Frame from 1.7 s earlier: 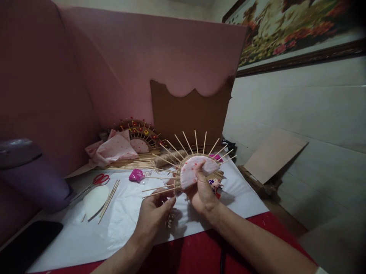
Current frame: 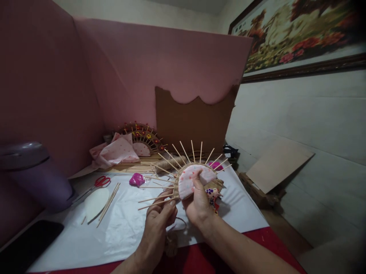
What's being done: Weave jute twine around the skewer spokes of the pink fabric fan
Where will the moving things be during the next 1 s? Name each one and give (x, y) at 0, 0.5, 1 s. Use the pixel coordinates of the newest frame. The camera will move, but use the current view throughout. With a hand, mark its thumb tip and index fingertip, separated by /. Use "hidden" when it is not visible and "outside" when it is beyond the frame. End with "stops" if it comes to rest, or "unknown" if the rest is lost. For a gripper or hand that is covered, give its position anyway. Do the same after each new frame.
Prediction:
left hand: (175, 200)/(175, 193) (174, 205)/(170, 188) (173, 200)/(173, 200)
right hand: (198, 170)/(189, 171) (195, 170)/(181, 173) (194, 171)/(188, 173)

